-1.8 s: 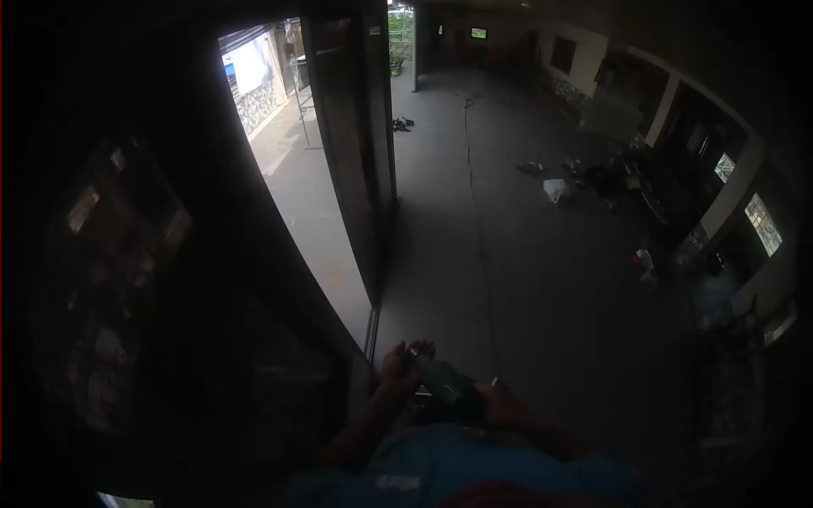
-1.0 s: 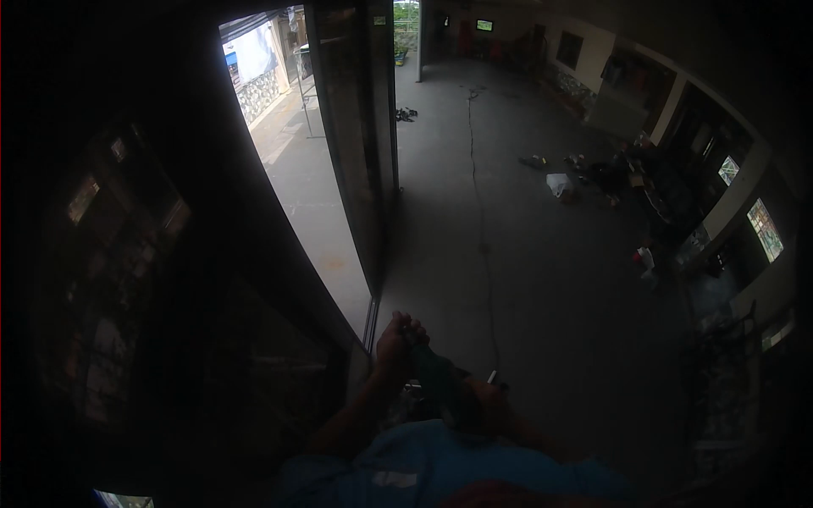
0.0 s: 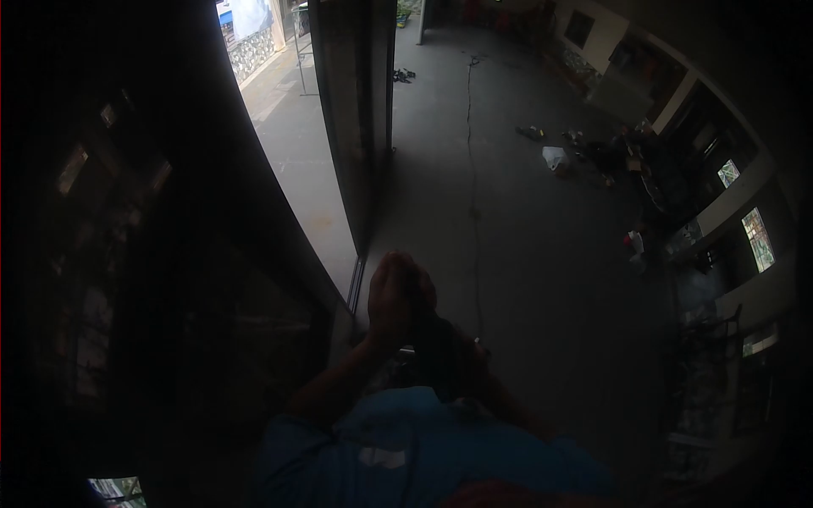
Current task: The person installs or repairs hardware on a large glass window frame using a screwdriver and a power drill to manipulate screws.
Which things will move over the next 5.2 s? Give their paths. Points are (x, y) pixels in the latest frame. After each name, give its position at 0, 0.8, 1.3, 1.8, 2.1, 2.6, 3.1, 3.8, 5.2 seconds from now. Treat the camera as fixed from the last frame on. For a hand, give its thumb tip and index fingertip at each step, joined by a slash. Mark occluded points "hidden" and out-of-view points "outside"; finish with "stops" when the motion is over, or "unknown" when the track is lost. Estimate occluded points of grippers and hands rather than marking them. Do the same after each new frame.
green power drill: (434, 343) (412, 348) (377, 353) (355, 373) (339, 390) (320, 398) (237, 346) (211, 315) (222, 312)
left hand: (396, 254)/(411, 269) (406, 302)/(404, 314) (334, 307)/(347, 319) (292, 341)/(312, 354) (275, 365)/(291, 370) (273, 366)/(283, 369) (183, 336)/(196, 321) unknown
right hand: (434, 371)/(441, 338) (419, 367)/(426, 332) (394, 369)/(383, 341) (369, 379)/(355, 348) (350, 397)/(329, 369) (336, 398)/(315, 373) (271, 381)/(243, 315) (225, 350)/(205, 284) (238, 335)/(218, 291)

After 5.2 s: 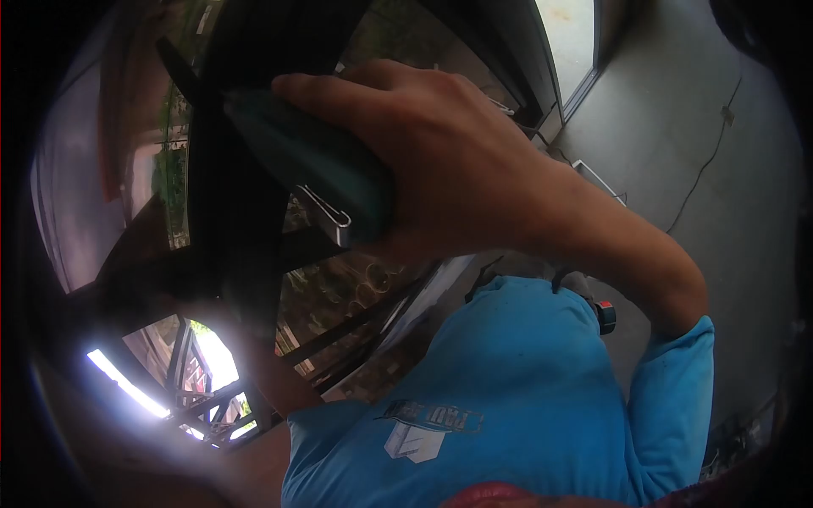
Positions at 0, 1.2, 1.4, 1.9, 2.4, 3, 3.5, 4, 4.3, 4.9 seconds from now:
green power drill: (311, 159) (553, 226) (609, 149) (630, 209) (602, 251) (580, 291) (589, 275) (598, 269) (604, 266) (606, 266)
blue and black screwdriver: hidden hidden hidden hidden (618, 223) (600, 225) (599, 199) (603, 226) (603, 228) (607, 235)
clear plastic bag: hidden (554, 226) (554, 226) (554, 226) (554, 226) (554, 226) (570, 235) (568, 214) stops
left hand: (177, 261)/(168, 262) (566, 207)/(567, 201) (640, 141)/(637, 134) (661, 209)/(661, 215) (592, 252)/(588, 248) (601, 237)/(588, 234) (595, 207)/(594, 205) (593, 230)/(596, 223) (593, 231)/(596, 224) (598, 234)/(599, 232)
right hand: (345, 209)/(306, 112) (593, 311)/(611, 283) (595, 293)/(606, 270) (635, 225)/(658, 211) (603, 256)/(624, 248) (573, 285)/(579, 273) (589, 273)/(589, 256) (595, 266)/(595, 252) (593, 272)/(598, 250) (594, 271)/(602, 255)

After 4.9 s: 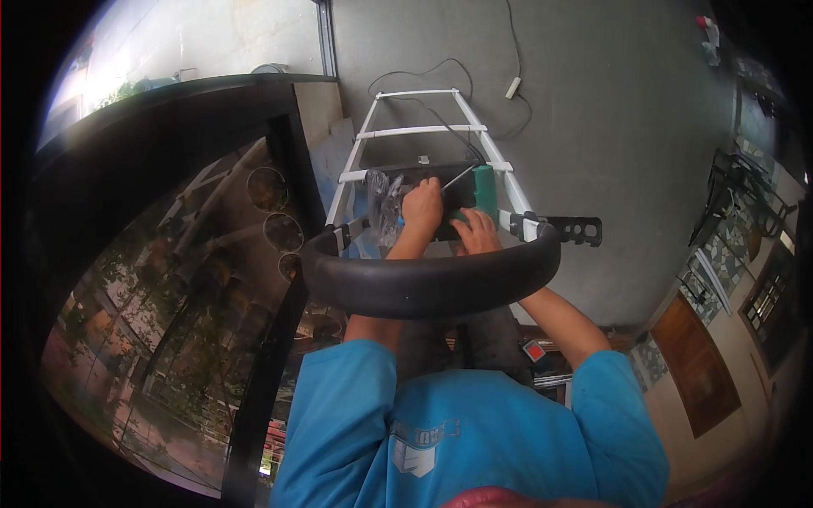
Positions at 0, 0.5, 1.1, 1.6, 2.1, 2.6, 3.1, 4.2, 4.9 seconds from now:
blue and black screwdriver: (442, 189) (441, 191) (441, 187) (429, 272) (371, 455) (396, 431) (374, 461) (318, 505) outside
left hand: (433, 193)/(432, 189) (431, 195)/(429, 193) (435, 196)/(432, 195) (439, 289)/(437, 270) (402, 449)/(387, 415) (410, 481)/(395, 465) (416, 485)/(411, 474) (241, 435)/(243, 434) unknown
right hand: (462, 245)/(455, 221) (460, 255)/(461, 235) (473, 259)/(473, 241) (460, 290)/(454, 276) (374, 473)/(369, 459) (394, 403)/(374, 415) (383, 498)/(361, 471) outside unknown

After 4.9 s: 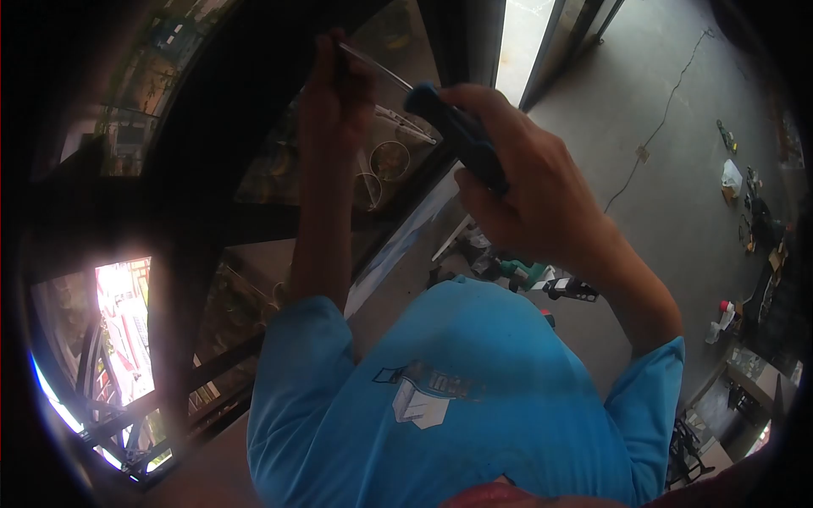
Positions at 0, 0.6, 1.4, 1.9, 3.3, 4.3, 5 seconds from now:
blue and black screwdriver: (426, 102) (381, 5) (390, 10) (416, 17) (385, 8) (348, 25) (375, 21)
left hand: (317, 46)/(331, 39) outside outside/(289, 0) (277, 7)/outside (275, 3)/(291, 6) outside outside
right hand: (482, 177)/(447, 107) (409, 75)/(413, 33) (405, 53)/(390, 53) (427, 52)/(400, 27) (415, 43)/(399, 34) (384, 57)/(367, 29) (414, 46)/outside

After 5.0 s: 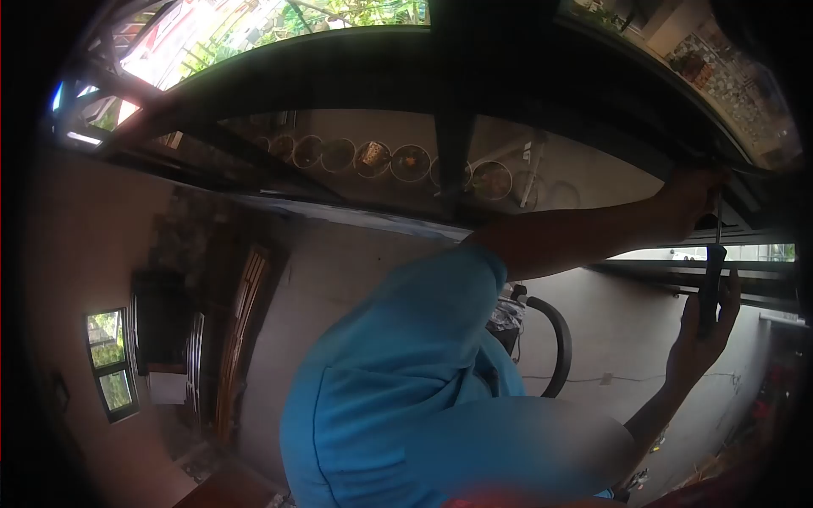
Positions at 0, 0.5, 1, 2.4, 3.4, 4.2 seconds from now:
blue and black screwdriver: (715, 258) (718, 257) (725, 261) (732, 240) (717, 239) (711, 242)
left hand: (720, 169)/(726, 179) (723, 166)/(727, 175) (725, 171)/(728, 179) (705, 143)/(718, 154) (703, 154)/(715, 162) (699, 155)/(715, 161)
right hand: (711, 298)/(732, 267) (709, 290)/(731, 266) (732, 307)/(721, 268) (708, 282)/(746, 251) (713, 281)/(724, 248) (712, 286)/(705, 249)

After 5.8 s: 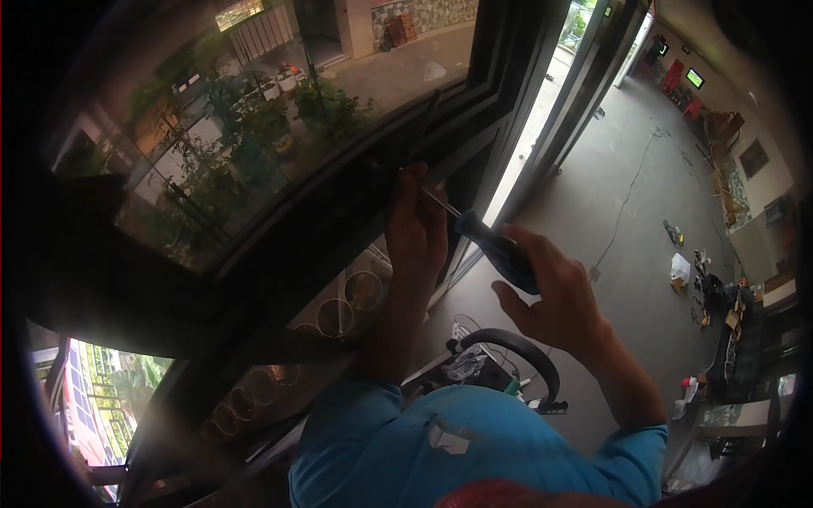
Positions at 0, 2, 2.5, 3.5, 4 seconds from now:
blue and black screwdriver: (473, 227) (475, 227) (475, 229) (493, 227) (489, 228)
left hand: (392, 178)/(414, 168) (457, 234)/(484, 207) (417, 215)/(453, 195) (445, 210)/(482, 204) (452, 214)/(462, 191)
right hand: (511, 272)/(508, 238) (527, 231)/(511, 264) (518, 277)/(528, 256) (533, 233)/(512, 252) (535, 254)/(524, 249)

